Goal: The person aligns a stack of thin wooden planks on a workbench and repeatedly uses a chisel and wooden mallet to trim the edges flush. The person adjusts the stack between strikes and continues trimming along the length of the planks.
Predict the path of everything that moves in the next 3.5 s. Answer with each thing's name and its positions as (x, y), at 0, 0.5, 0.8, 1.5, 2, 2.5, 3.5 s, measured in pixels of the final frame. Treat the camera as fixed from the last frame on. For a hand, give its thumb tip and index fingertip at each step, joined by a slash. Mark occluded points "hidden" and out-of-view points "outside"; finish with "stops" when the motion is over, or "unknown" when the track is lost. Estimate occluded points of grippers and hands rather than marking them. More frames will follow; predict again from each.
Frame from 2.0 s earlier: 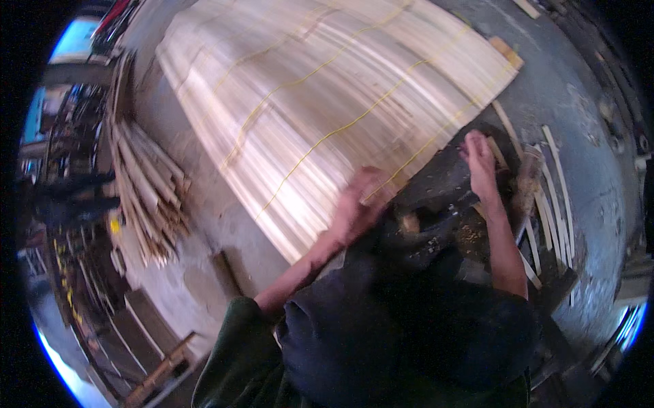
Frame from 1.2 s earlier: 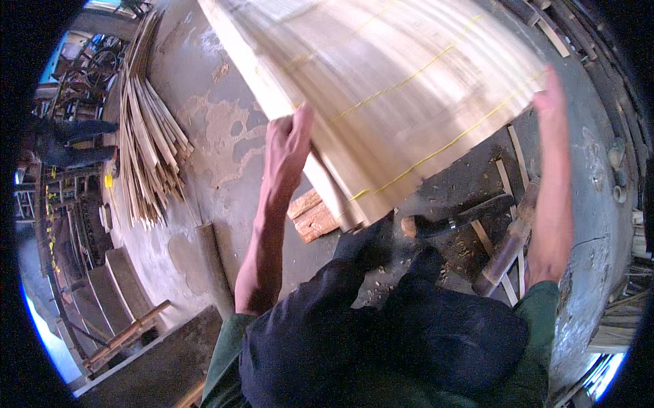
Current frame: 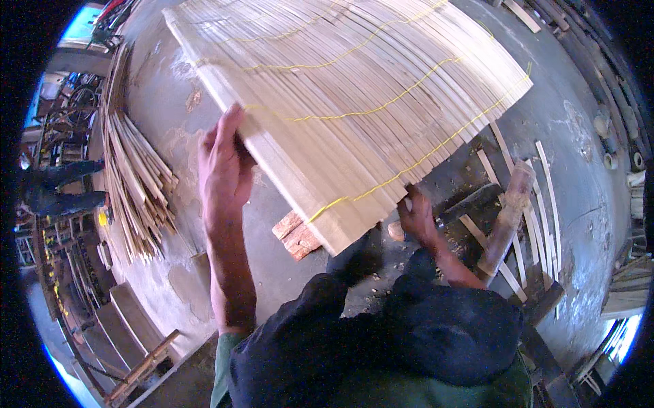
bamboo slat mat tied with yellow string: (347, 92) (339, 88) (359, 79) (340, 71) (343, 81) (338, 83) (356, 76)
left hand: (232, 105)/(254, 111) (368, 122)/(367, 131) (246, 145)/(275, 146) (270, 146)/(287, 144) (223, 147)/(230, 156) (247, 152)/(243, 166) (276, 142)/(284, 160)
right hand: (400, 200)/(401, 188) (332, 266)/(319, 248) (337, 287)/(311, 276) (416, 115)/(424, 97) (421, 115)/(424, 98) (423, 112)/(422, 100) (427, 112)/(426, 101)

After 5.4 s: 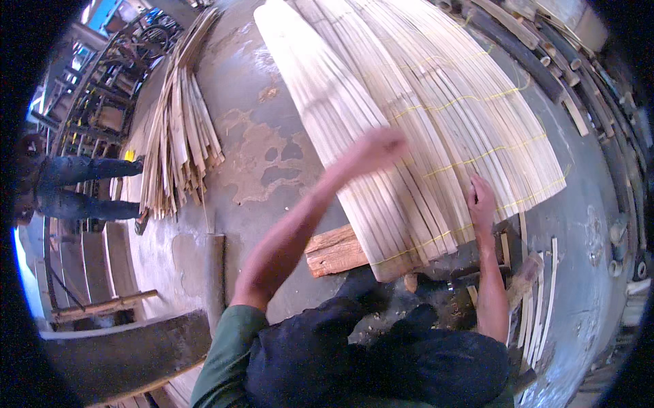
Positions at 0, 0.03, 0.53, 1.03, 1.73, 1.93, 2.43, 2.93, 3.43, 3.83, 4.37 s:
bamboo slat mat tied with yellow string: (414, 122) (410, 121) (402, 133) (376, 124) (374, 120) (381, 118) (388, 130) (391, 137) (380, 146) (398, 134) (409, 143)
left hand: (366, 129)/(358, 130) (382, 146)/(379, 148) (311, 181)/(311, 185) (236, 183)/(229, 185) (388, 146)/(371, 154) (358, 141)/(354, 154) (279, 156)/(270, 163) (340, 155)/(316, 161) (246, 149)/(248, 153) (283, 146)/(268, 154) (318, 161)/(295, 152)
right hand: (473, 187)/(475, 178) (472, 187)/(475, 178) (475, 188)/(476, 177) (471, 186)/(473, 178) (439, 183)/(456, 167) (438, 174)/(448, 167) (355, 201)/(352, 197) (454, 186)/(471, 174) (446, 180)/(445, 179) (349, 241)/(360, 242) (538, 213)/(535, 214)

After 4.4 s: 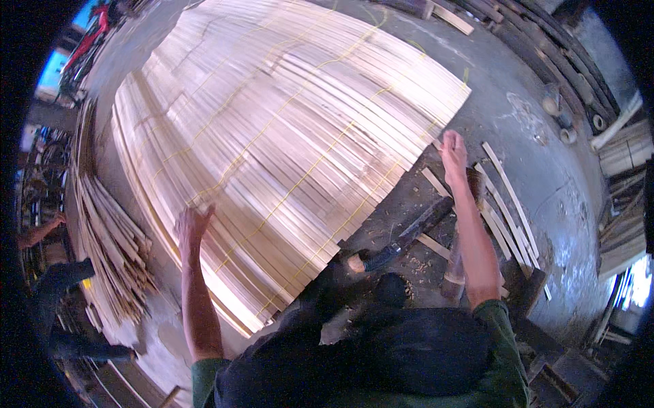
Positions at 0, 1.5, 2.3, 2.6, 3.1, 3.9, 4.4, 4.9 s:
bamboo slat mat tied with yellow string: (281, 143) (291, 123) (286, 129) (287, 125) (280, 113) stops
thick bamboo log mallet: (457, 250) (457, 250) (457, 250) (457, 250) (457, 250) (468, 206) (469, 212) (471, 221)
left hand: (215, 206)/(194, 209) (292, 273)/(290, 242) (300, 266)/(299, 242) (301, 264)/(306, 244) (352, 139)/(345, 102) (392, 114)/(386, 91) (391, 120)/(384, 95) (386, 269)/(383, 246)
right hand: (449, 131)/(448, 132) (431, 88)/(438, 100) (383, 93)/(397, 81) (377, 94)/(386, 80) (386, 195)/(390, 181) (451, 260)/(477, 250) (448, 264)/(477, 252) (442, 275)/(476, 262)

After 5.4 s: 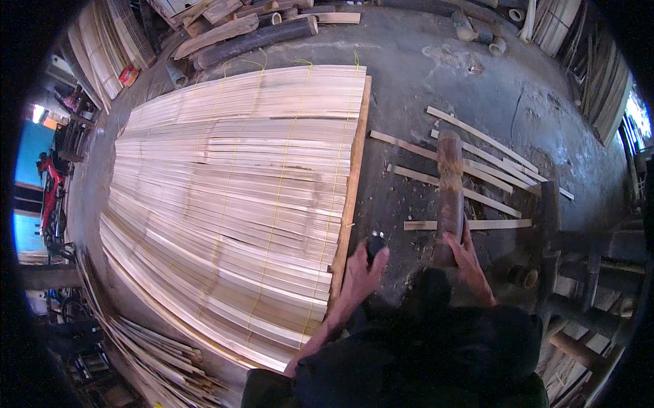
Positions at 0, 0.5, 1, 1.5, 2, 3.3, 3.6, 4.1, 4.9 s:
black-handled machete: (375, 245) (347, 160) (350, 163) (345, 171) (352, 168) (342, 172) (337, 187) (341, 202) (346, 208)
thick bamboo log mallet: (450, 194) (446, 197) (446, 197) (450, 118) (402, 138) (411, 185) (406, 191) (404, 187) (403, 141)
left hand: (385, 249)/(378, 251) (346, 187)/(341, 204) (350, 188)/(344, 205) (346, 195)/(340, 206) (354, 195)/(343, 203) (340, 199)/(335, 216) (334, 218)/(330, 230) (338, 234)/(331, 242) (343, 240)/(337, 244)
right hand: (448, 233)/(462, 214) (444, 229)/(458, 212) (441, 231)/(457, 213) (433, 202)/(478, 159) (409, 200)/(432, 162) (412, 224)/(430, 196) (407, 230)/(425, 204) (405, 233)/(426, 205) (403, 214)/(434, 167)

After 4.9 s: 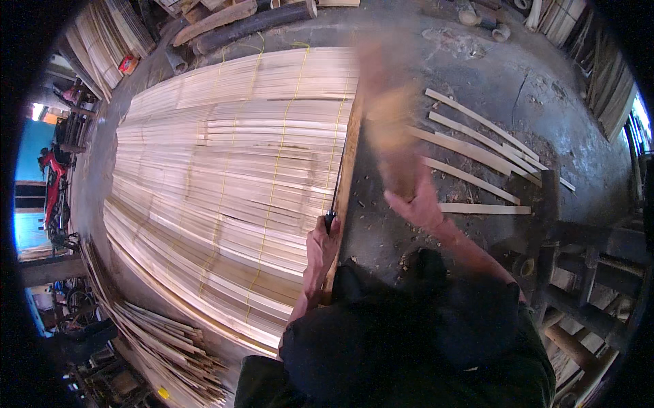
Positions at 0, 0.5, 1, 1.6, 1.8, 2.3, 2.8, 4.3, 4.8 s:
black-handled machete: (336, 189) (332, 189) (333, 190) (325, 190) (331, 185) (333, 198) (326, 185) (324, 207) (326, 210)
thick bamboo log mallet: (391, 122) (380, 132) (419, 91) (496, 65) (371, 147) (480, 80) (396, 182) (394, 192) (392, 195)
left hand: (335, 220)/(330, 224) (336, 217)/(325, 221) (334, 222)/(328, 225) (328, 218)/(322, 224) (332, 215)/(327, 225) (338, 223)/(331, 226) (323, 216)/(321, 227) (325, 240)/(322, 245) (326, 242)/(322, 245)
right hand: (392, 194)/(423, 147) (397, 200)/(419, 154) (391, 181)/(422, 125) (423, 142)/(488, 83) (394, 203)/(411, 156) (402, 178)/(439, 120) (402, 228)/(419, 193) (405, 222)/(409, 207) (399, 223)/(407, 204)

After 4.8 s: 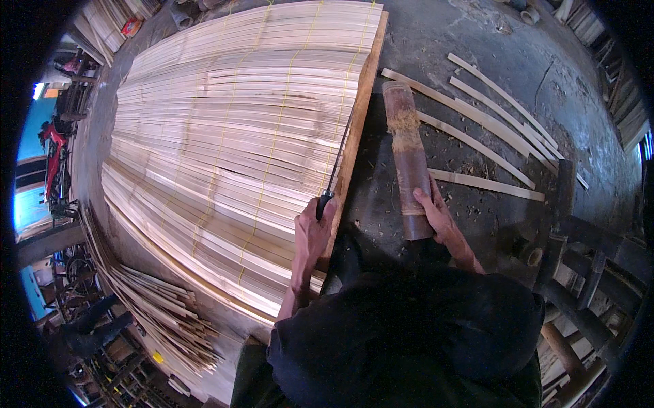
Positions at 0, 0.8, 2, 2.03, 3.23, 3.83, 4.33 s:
black-handled machete: (336, 166) (337, 162) (332, 179) (338, 175) (333, 194) (327, 200) (339, 191)
thick bamboo log mallet: (409, 158) (394, 99) (508, 60) (492, 64) (390, 99) (501, 78) (389, 107)
left hand: (333, 201)/(327, 204) (334, 202)/(324, 208) (332, 214)/(323, 221) (335, 212)/(324, 220) (334, 222)/(325, 225) (322, 234)/(315, 238) (338, 235)/(323, 240)
right hand: (414, 190)/(424, 171) (408, 167)/(431, 123) (432, 142)/(493, 75) (420, 153)/(474, 89) (405, 175)/(430, 126) (415, 171)/(466, 105) (400, 180)/(426, 129)

